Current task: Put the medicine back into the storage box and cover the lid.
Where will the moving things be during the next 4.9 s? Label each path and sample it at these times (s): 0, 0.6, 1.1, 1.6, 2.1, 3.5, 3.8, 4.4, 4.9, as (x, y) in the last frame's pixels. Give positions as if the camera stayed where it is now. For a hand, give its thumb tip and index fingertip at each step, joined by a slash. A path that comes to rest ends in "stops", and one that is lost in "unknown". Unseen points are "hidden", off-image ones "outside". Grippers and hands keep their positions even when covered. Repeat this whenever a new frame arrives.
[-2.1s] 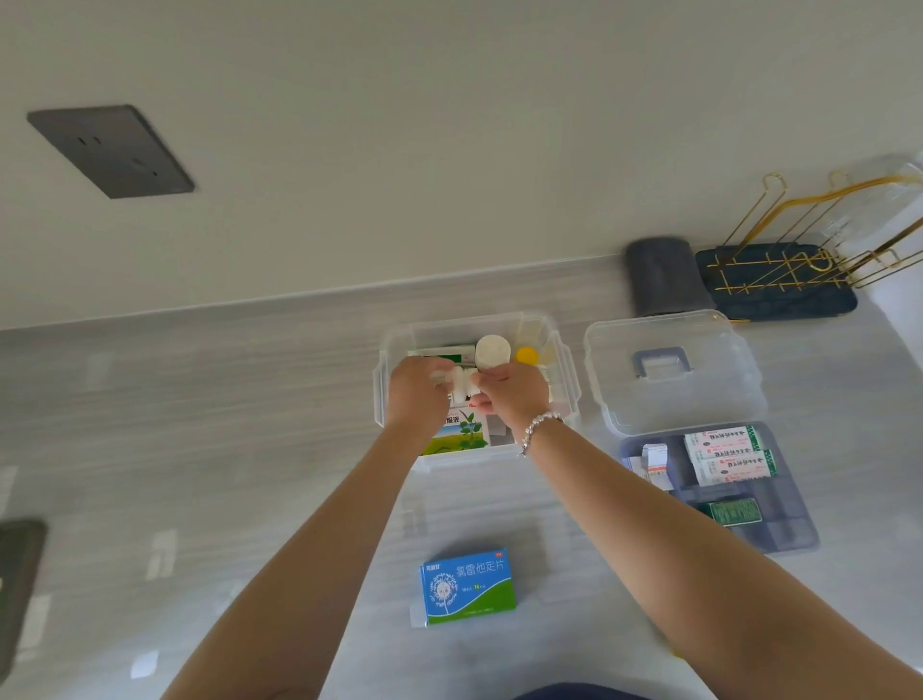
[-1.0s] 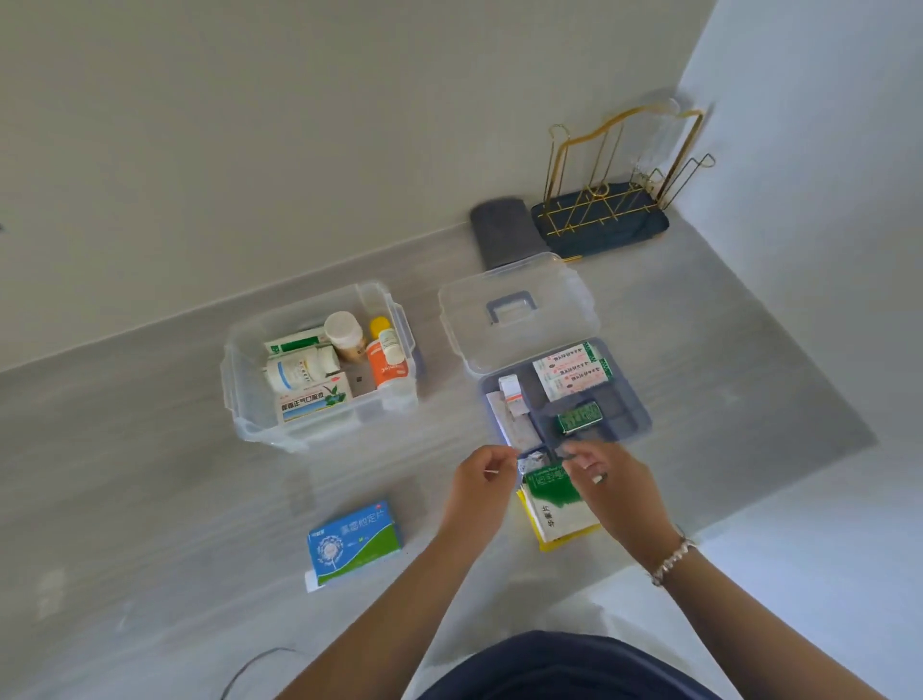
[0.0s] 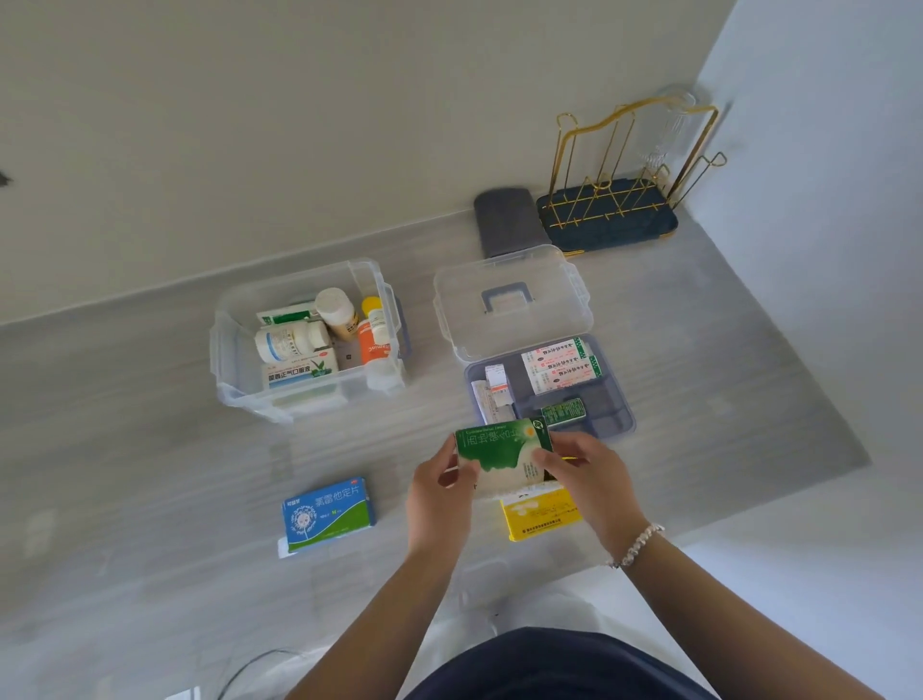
green and white medicine box: (503, 456) (326, 360) (320, 352) (326, 366) (332, 370) (297, 364) stops
yellow medicine box: (542, 511) (542, 511) (542, 511) (542, 511) (542, 511) (548, 495) (545, 492) (456, 442) (321, 357)
left hand: (470, 461)/(470, 429) (280, 364)/(255, 334) (286, 354)/(273, 345) (291, 369)/(266, 343) (291, 347)/(275, 363) (511, 483)/(499, 484) (507, 486)/(501, 483) (405, 449)/(393, 431) (271, 364)/(259, 342)
right hand: (535, 450)/(540, 442) (346, 352)/(361, 345) (323, 342)/(345, 331) (314, 362)/(330, 347) (319, 352)/(337, 344) (579, 483)/(591, 468) (582, 484)/(591, 472) (505, 426)/(508, 420) (360, 338)/(372, 333)

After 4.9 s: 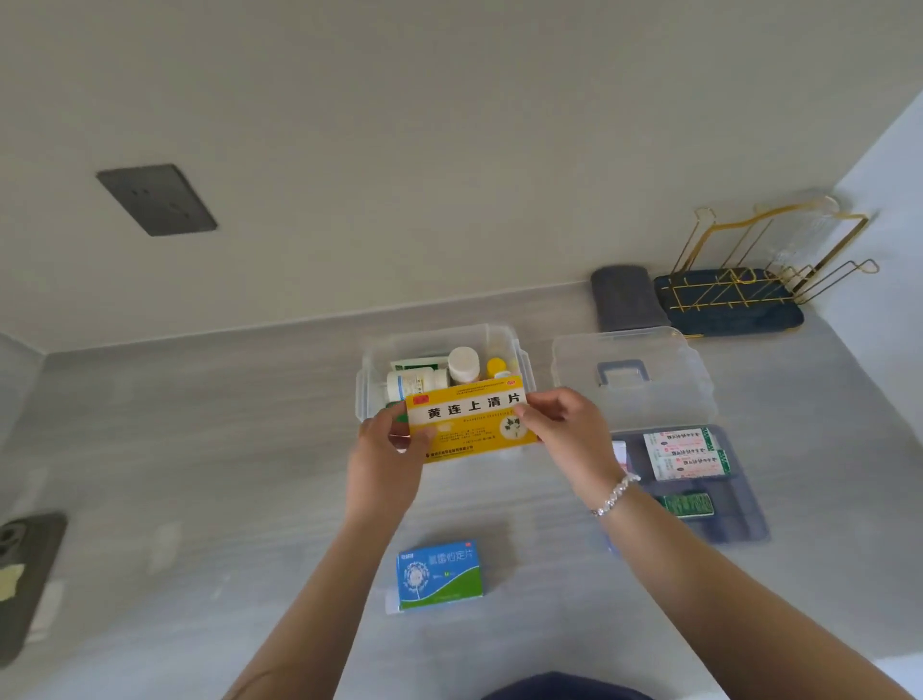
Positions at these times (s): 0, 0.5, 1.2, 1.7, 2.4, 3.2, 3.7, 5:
yellow medicine box: (469, 419) (446, 409) (431, 416) (426, 415) (426, 415) (426, 415) hidden hidden
blue-gray compartment tray with medicines: (681, 486) (681, 486) (681, 486) (681, 486) (672, 488) (642, 463) (494, 402) (446, 383)
left hand: (428, 421)/(414, 397) (415, 407)/(406, 392) (421, 414)/(409, 399) (465, 427)/(464, 403) (621, 500)/(599, 488) (542, 464)/(539, 447) (397, 409)/(395, 390) (374, 395)/(356, 390)
right hand: (514, 406)/(522, 402) (470, 395)/(479, 375) (456, 410)/(467, 404) (528, 422)/(530, 401) (722, 497)/(732, 479) (731, 462)/(724, 451) (581, 393)/(578, 385) (518, 367)/(531, 356)

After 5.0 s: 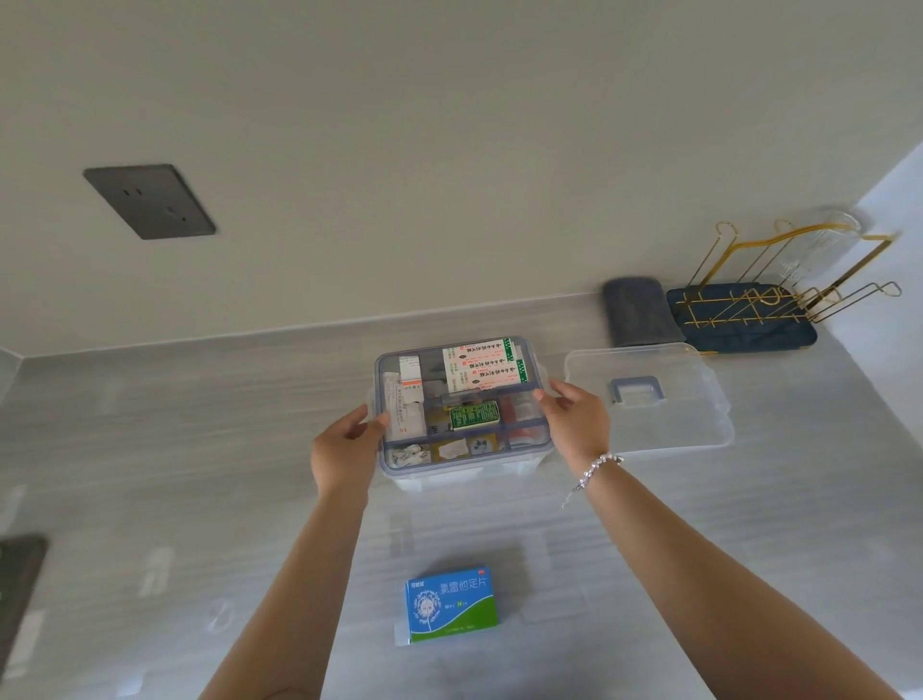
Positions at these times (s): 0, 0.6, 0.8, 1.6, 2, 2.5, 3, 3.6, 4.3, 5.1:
clear plastic lid with handle: (646, 398) (646, 398) (646, 398) (694, 417) (706, 403) (539, 444) (466, 398) (466, 406) (466, 406) (461, 393)
left hand: (385, 415)/(364, 408) (559, 422)/(566, 410) (632, 447)/(628, 433) (656, 431)/(608, 400) (632, 400)/(610, 364) (443, 399)/(422, 383) (372, 367)/(369, 372) (377, 380)/(392, 387) (383, 394)/(369, 401) (383, 395)/(359, 378)
right hand: (538, 388)/(549, 376) (647, 433)/(646, 423) (694, 442)/(704, 429) (781, 419)/(774, 415) (811, 401)/(835, 378) (620, 355)/(633, 354) (527, 356)/(534, 341) (527, 369)/(534, 345) (527, 371)/(537, 399) (535, 378)/(548, 356)

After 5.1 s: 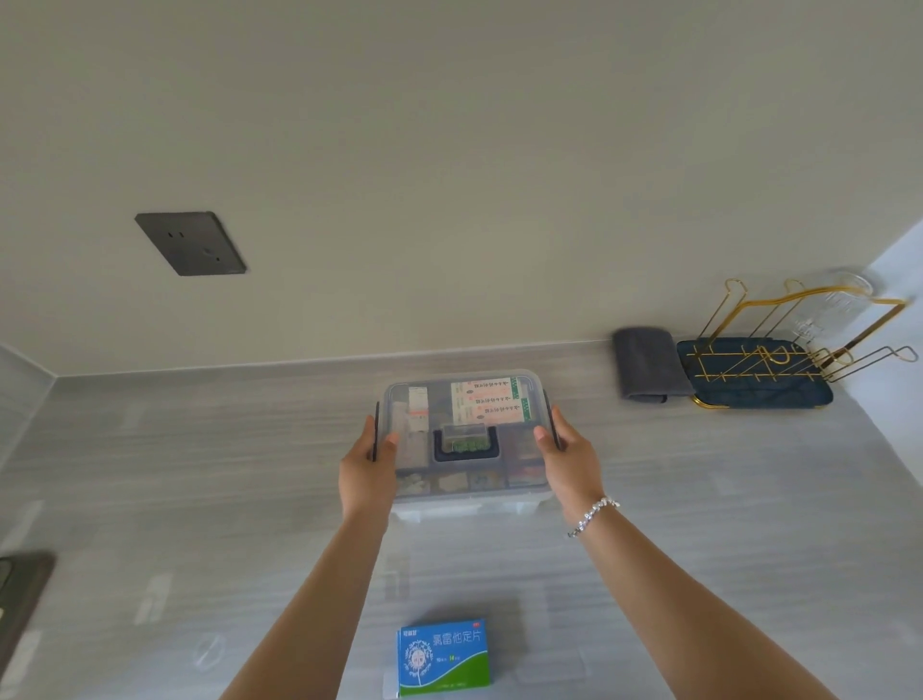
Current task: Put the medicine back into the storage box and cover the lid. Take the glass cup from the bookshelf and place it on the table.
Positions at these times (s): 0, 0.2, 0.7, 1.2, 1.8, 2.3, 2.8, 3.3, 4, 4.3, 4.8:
blue-gray compartment tray with medicines: (466, 437) (463, 405) (456, 389) (500, 472) stops
clear plastic lid with handle: (466, 436) (463, 404) (456, 388) (485, 441) stops
clear plastic storage box: (466, 463) (465, 431) (457, 417) (540, 606) stops
ribbed glass cup: hidden hidden hidden hidden hidden hidden hidden hidden hidden outside (606, 625)
left hand: (389, 434)/(368, 415) (392, 403)/(369, 387) (389, 383)/(380, 371) (453, 380)/(488, 363) unknown
right hand: (539, 425)/(553, 403) (534, 398)/(545, 374) (523, 382)/(536, 360) (604, 390)/(597, 356) unknown

